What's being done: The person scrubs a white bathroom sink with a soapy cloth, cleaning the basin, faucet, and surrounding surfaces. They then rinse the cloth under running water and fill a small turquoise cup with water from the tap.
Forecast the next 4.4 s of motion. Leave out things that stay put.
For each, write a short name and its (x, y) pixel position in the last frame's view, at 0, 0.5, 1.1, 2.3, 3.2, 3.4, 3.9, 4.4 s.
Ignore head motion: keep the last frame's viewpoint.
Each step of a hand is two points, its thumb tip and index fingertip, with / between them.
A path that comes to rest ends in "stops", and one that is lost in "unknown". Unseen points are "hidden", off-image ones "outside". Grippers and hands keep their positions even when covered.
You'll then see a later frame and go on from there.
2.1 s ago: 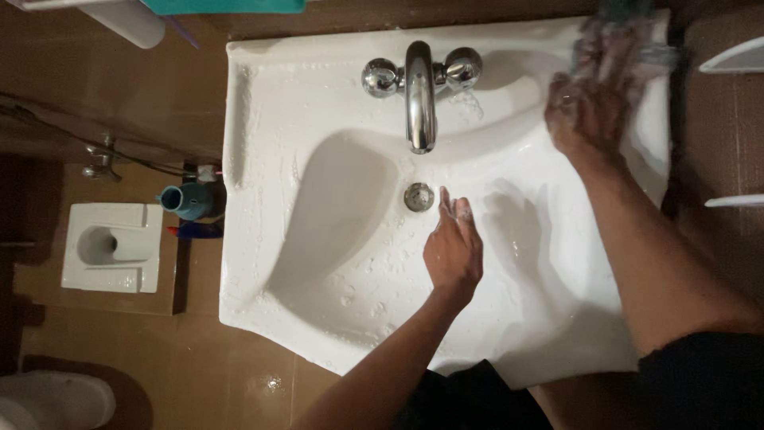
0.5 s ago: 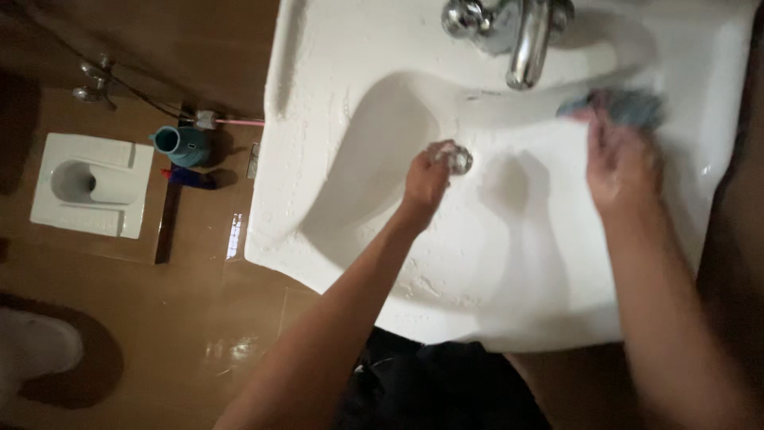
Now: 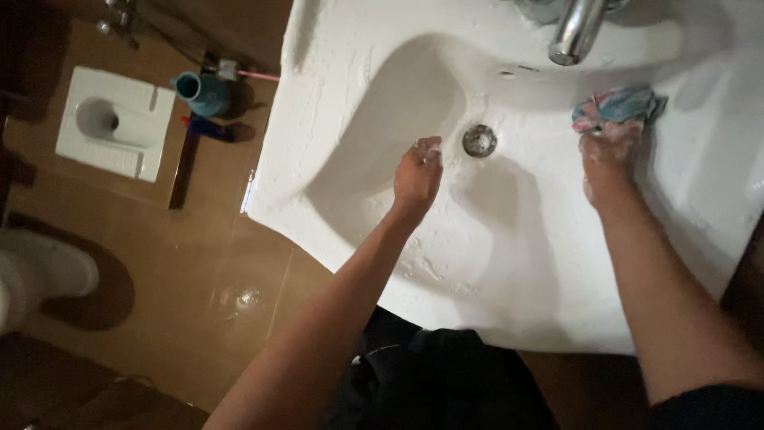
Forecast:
blue-grey soapy cloth: (618, 109) (464, 101) (415, 84) (526, 213) (585, 128) (609, 120) (570, 186) (593, 160)
left hand: (433, 150)/(437, 141) (391, 141)/(381, 129) (364, 140)/(372, 133) (496, 240)/(483, 200) (461, 180)/(460, 174) (465, 180)/(463, 175) (478, 180)/(475, 175) (510, 177)/(505, 184)
right hand: (588, 128)/(596, 118) (438, 113)/(445, 97) (393, 118)/(401, 105) (523, 233)/(533, 213) (576, 160)/(600, 144) (618, 150)/(647, 131) (554, 221)/(559, 217) (588, 200)/(611, 160)

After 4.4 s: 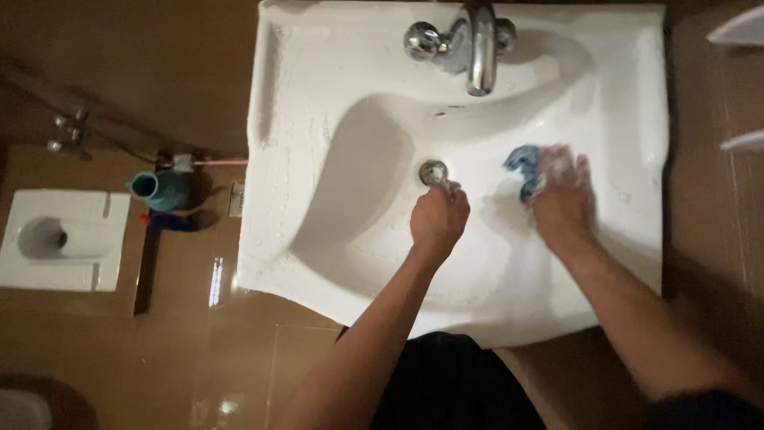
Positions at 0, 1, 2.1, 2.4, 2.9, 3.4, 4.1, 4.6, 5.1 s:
blue-grey soapy cloth: (528, 170) (468, 177) (438, 164) (402, 191) (423, 213) (459, 261) (585, 412) outside outside
left hand: (457, 192)/(454, 199) (461, 169)/(453, 167) (426, 161)/(422, 147) (379, 164)/(398, 167) (384, 179)/(396, 172) (419, 232)/(436, 207) (606, 379)/(590, 355) (632, 408)/(623, 389) outside/(642, 403)
right hand: (529, 205)/(542, 168) (484, 148)/(469, 159) (443, 140)/(439, 141) (387, 176)/(403, 159) (409, 219)/(403, 204) (496, 268)/(457, 238) outside/(597, 403) outside outside

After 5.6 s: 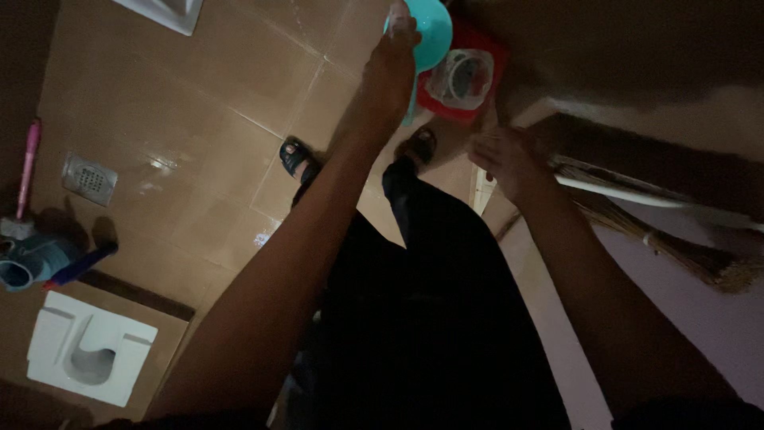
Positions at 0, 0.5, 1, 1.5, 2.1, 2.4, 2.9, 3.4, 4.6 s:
turquoise plastic cup with handle: (424, 33) (424, 33) (460, 30) (437, 11) outside hidden outside outside (37, 78)
left hand: (394, 14)/(407, 21) (387, 20)/(401, 34) (395, 26)/(407, 59) (386, 29)/(397, 64) outside outside outside (47, 207)/(61, 222) (76, 119)/(48, 120)
right hand: (482, 134)/(479, 129) (439, 92)/(445, 100) (441, 106)/(447, 109) (433, 95)/(442, 100) (308, 48)/(327, 52) (193, 27)/(227, 21) (77, 70)/(145, 120) (69, 144)/(129, 163) outside

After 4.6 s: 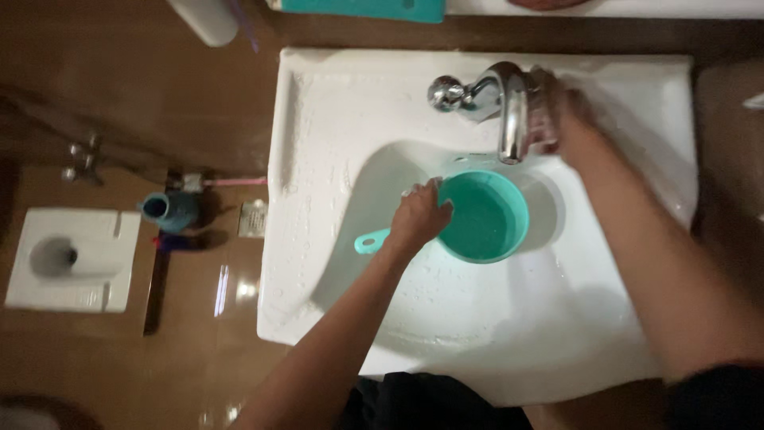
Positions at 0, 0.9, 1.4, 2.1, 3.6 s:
chrome faucet knob: (536, 88) (522, 88) (519, 94) stops
left hand: (447, 202)/(436, 179) (458, 185)/(440, 167) (466, 191)/(444, 158) (461, 187)/(446, 158) (465, 185)/(454, 197)
right hand: (545, 69)/(532, 99) (515, 85)/(514, 77) (502, 78)/(513, 98) (513, 63)/(515, 83) (507, 102)/(509, 84)

